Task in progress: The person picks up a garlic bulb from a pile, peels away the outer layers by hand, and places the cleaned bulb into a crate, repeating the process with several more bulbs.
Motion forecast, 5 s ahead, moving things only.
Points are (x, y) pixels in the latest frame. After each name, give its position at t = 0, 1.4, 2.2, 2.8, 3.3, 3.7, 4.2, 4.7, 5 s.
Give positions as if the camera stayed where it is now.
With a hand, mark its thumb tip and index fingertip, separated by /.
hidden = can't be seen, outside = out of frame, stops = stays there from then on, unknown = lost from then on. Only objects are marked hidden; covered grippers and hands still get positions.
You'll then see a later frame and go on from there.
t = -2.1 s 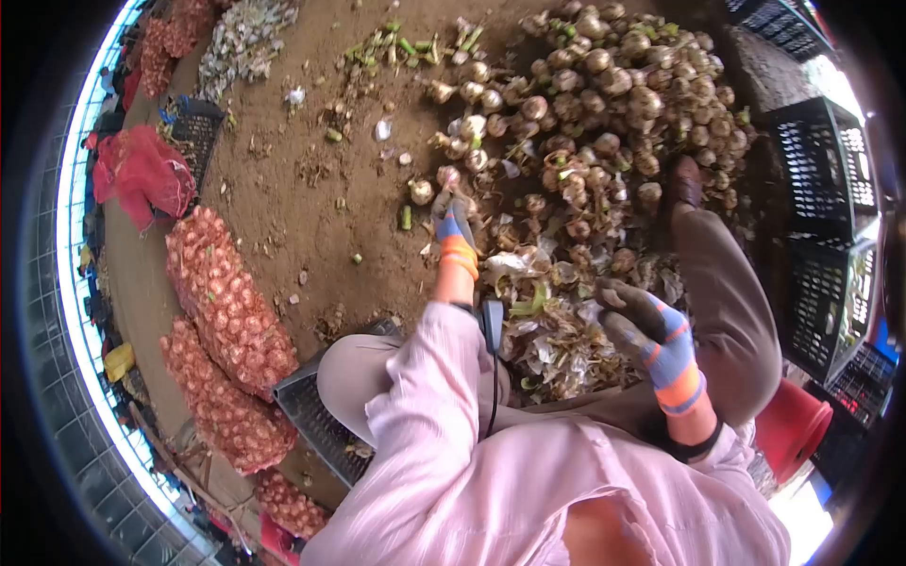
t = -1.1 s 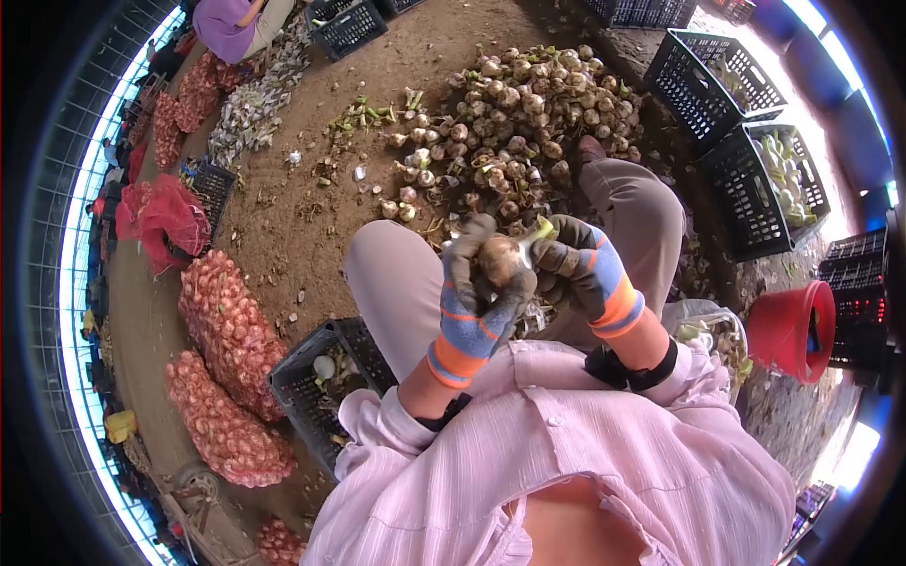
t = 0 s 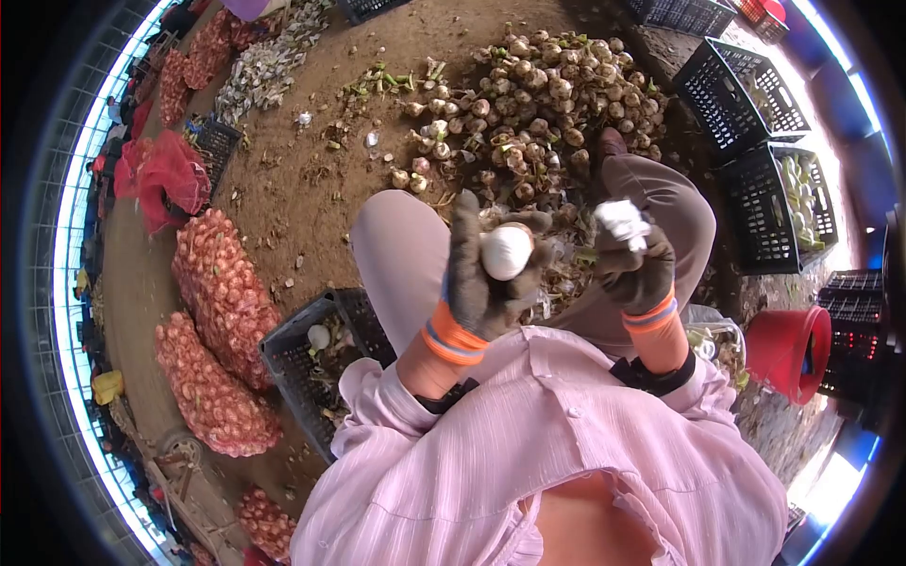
garlic bulb: (505, 252) (494, 273) (485, 225) (538, 172) hidden hidden hidden hidden hidden
pinkish garlic bulb: (420, 166) (420, 166) (420, 166) (420, 166) (420, 166) (420, 164) (507, 171) (530, 267) (542, 284)
left hand: (462, 199)/(543, 222) (473, 244)/(498, 233) (465, 196)/(492, 159) (532, 161)/(536, 141) (504, 141)/(495, 141) (423, 173)/(410, 170) (486, 158)/(500, 137) (555, 292)/(522, 219) (574, 312)/(539, 241)
right hand: (652, 215)/(619, 204) (520, 298)/(522, 280) (553, 218)/(544, 222) (540, 196)/(543, 159) (602, 95)/(587, 112) (523, 151)/(513, 138) (516, 143)/(497, 140) (583, 263)/(543, 235) (582, 268)/(555, 249)

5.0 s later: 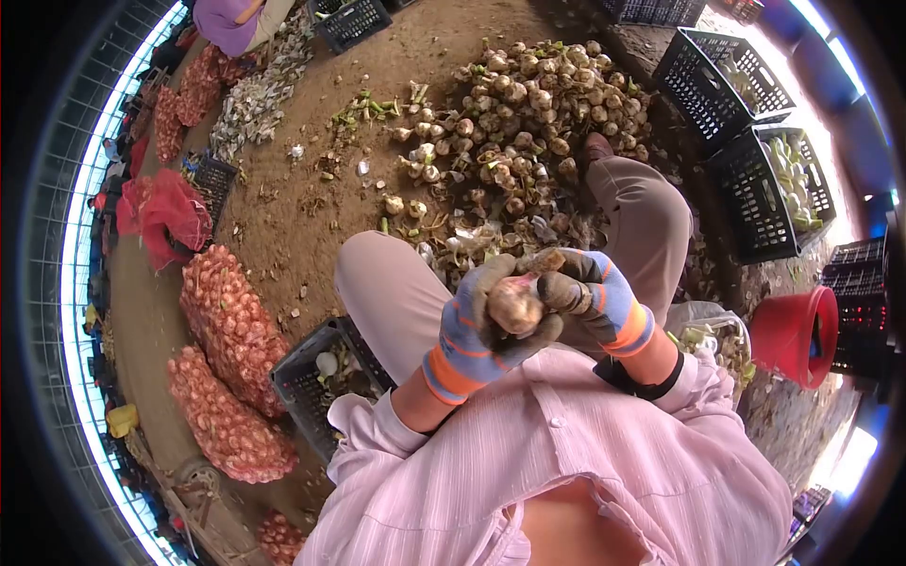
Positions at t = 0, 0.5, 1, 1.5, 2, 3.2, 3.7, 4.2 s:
pinkish garlic bulb: (515, 303) (501, 284) (506, 275) (467, 282) (484, 298) (460, 288) (450, 267) (623, 151)
left hand: (551, 327)/(507, 263) (491, 271)/(513, 256) (509, 303)/(504, 245) (428, 243)/(483, 229) (468, 276)/(482, 234) (432, 268)/(458, 239) (417, 250)/(439, 222) (508, 212)/(516, 197)
right hand: (548, 285)/(523, 269) (540, 293)/(533, 275) (547, 288)/(539, 281) (567, 254)/(552, 247) (508, 283)/(499, 274) (486, 288)/(481, 281) (541, 243)/(543, 219) (607, 157)/(595, 149)

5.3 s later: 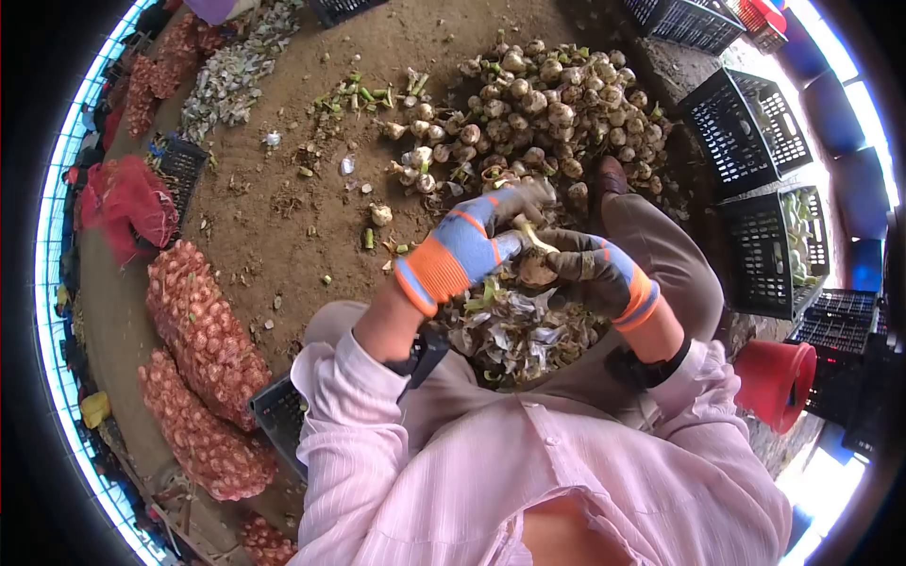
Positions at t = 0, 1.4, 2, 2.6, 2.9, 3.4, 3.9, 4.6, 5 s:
garlic bulb: (537, 266) (538, 400) (493, 373) (523, 391) (495, 388) (506, 356) hidden hidden hidden
garlic bulb: (381, 215) (381, 215) (381, 215) (381, 215) (381, 215) (381, 215) (381, 215) (416, 222) (526, 275)
left hand: (526, 238)/(540, 202) (582, 450)/(570, 395) (449, 381)/(520, 369) (512, 418)/(513, 365) (474, 406)/(521, 385) (481, 364)/(513, 363) (523, 216)/(533, 200) (413, 210)/(414, 211) (532, 248)/(523, 211)
right hand: (555, 252)/(530, 237) (590, 429)/(582, 407) (629, 379)/(613, 371) (544, 458)/(546, 422) (585, 371)/(580, 358) (542, 419)/(553, 341) (751, 165)/(744, 148) (542, 237)/(539, 209) (546, 283)/(531, 249)

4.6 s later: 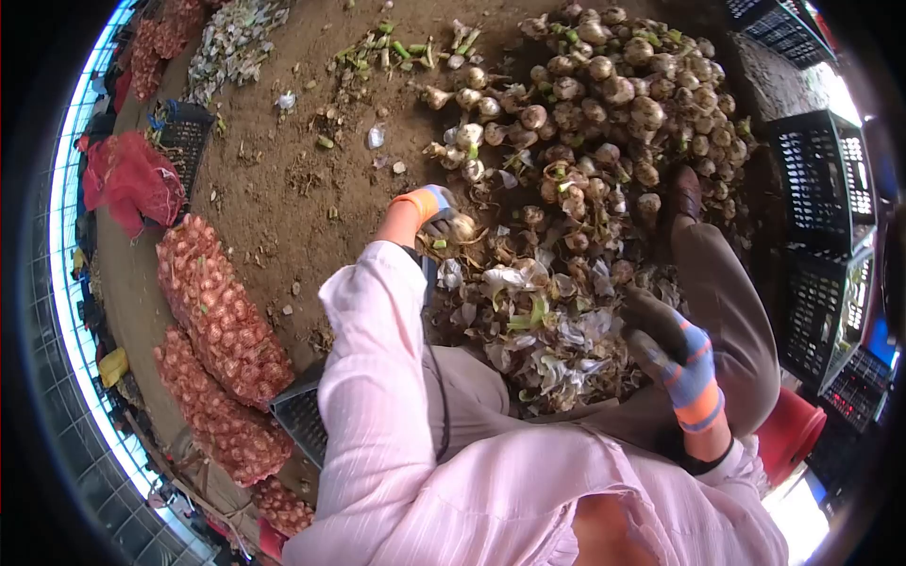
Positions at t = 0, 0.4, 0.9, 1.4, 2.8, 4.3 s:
garlic bulb: (460, 226) (609, 412) (602, 533) (603, 554) (568, 543) (560, 556)
left hand: (457, 211)/(458, 210) (627, 386)/(628, 329) (608, 510)/(614, 523) outside/(623, 538) (544, 562)/(579, 509) outside/(569, 525)
right hand: (634, 343)/(636, 295) (631, 437)/(625, 383) (641, 552)/(626, 525) (638, 549)/(635, 535) (623, 497)/(644, 460) (611, 533)/(619, 523)

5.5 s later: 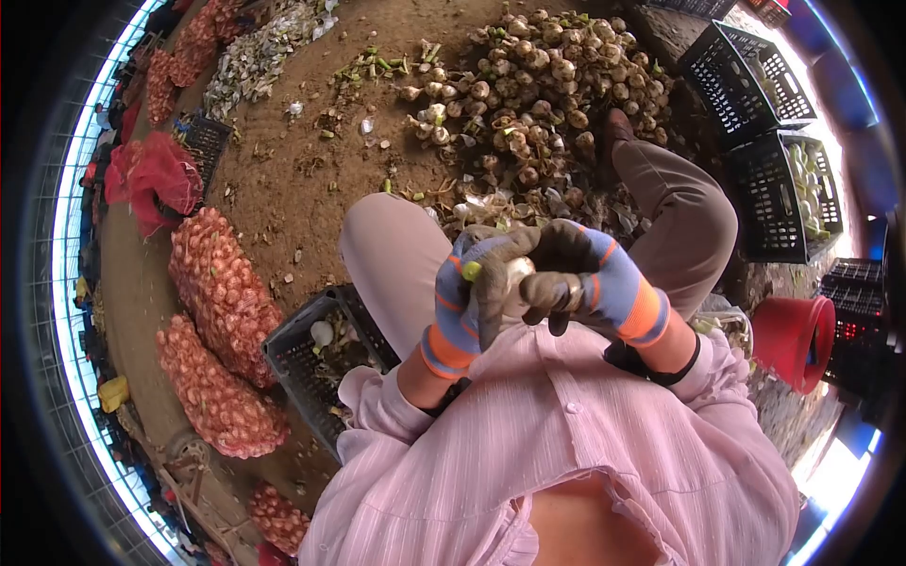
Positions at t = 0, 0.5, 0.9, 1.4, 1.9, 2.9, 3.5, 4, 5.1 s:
garlic bulb: (514, 280) (508, 284) (512, 286) (499, 277) (541, 241) (636, 190) hidden hidden hidden
garlic bulb with green stem: (440, 134) (440, 134) (440, 134) (440, 134) (440, 134) (440, 134) (440, 134) (431, 119) (535, 243)
left hand: (492, 278)/(526, 238) (478, 276)/(521, 243) (499, 273)/(518, 236) (462, 254)/(511, 224) (520, 199)/(562, 182) (587, 167)/(601, 170) (498, 105)/(511, 100) (449, 106)/(441, 93) (510, 216)/(556, 217)
right hand: (533, 280)/(522, 267) (544, 283)/(536, 277) (541, 288)/(540, 279) (584, 245)/(587, 242) (566, 258)/(583, 215) (644, 188)/(624, 180) (481, 146)/(479, 123) (427, 119)/(429, 113) (579, 235)/(560, 222)

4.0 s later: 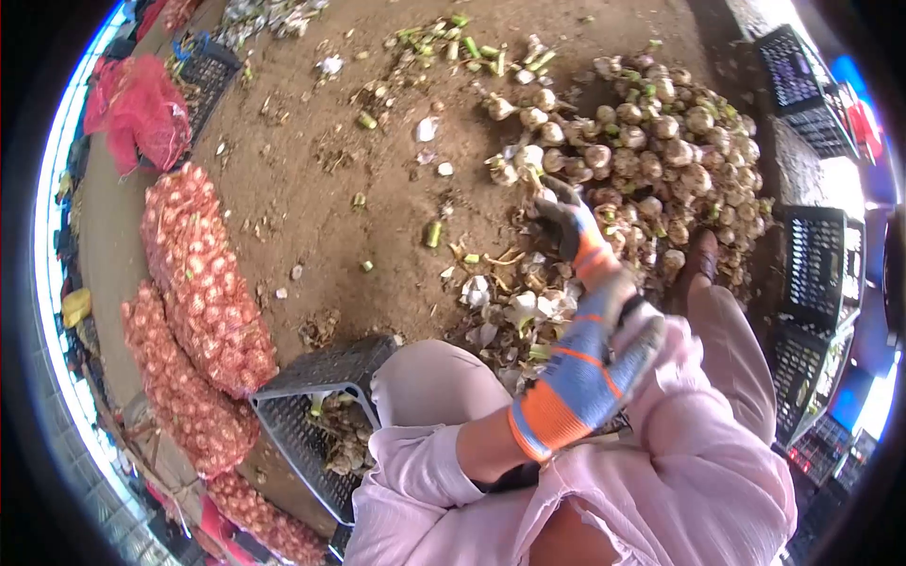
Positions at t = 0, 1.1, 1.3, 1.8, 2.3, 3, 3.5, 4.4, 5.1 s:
garlic bulb with green stem: (542, 198) outside (653, 548) (643, 561) (619, 553) outside outside (638, 560) outside
left hand: (644, 333)/(633, 278) outside/(672, 548) outside/(672, 537) outside/(660, 533) (605, 543)/(666, 546) outside/(641, 545) outside/(650, 538) outside/(637, 517) outside/(678, 550)
right hand: (541, 203)/(539, 183) (675, 561)/(671, 548) (664, 544)/(675, 537) (670, 559)/(671, 556) (736, 526)/(732, 522) outside outside outside (664, 558)/(677, 551)

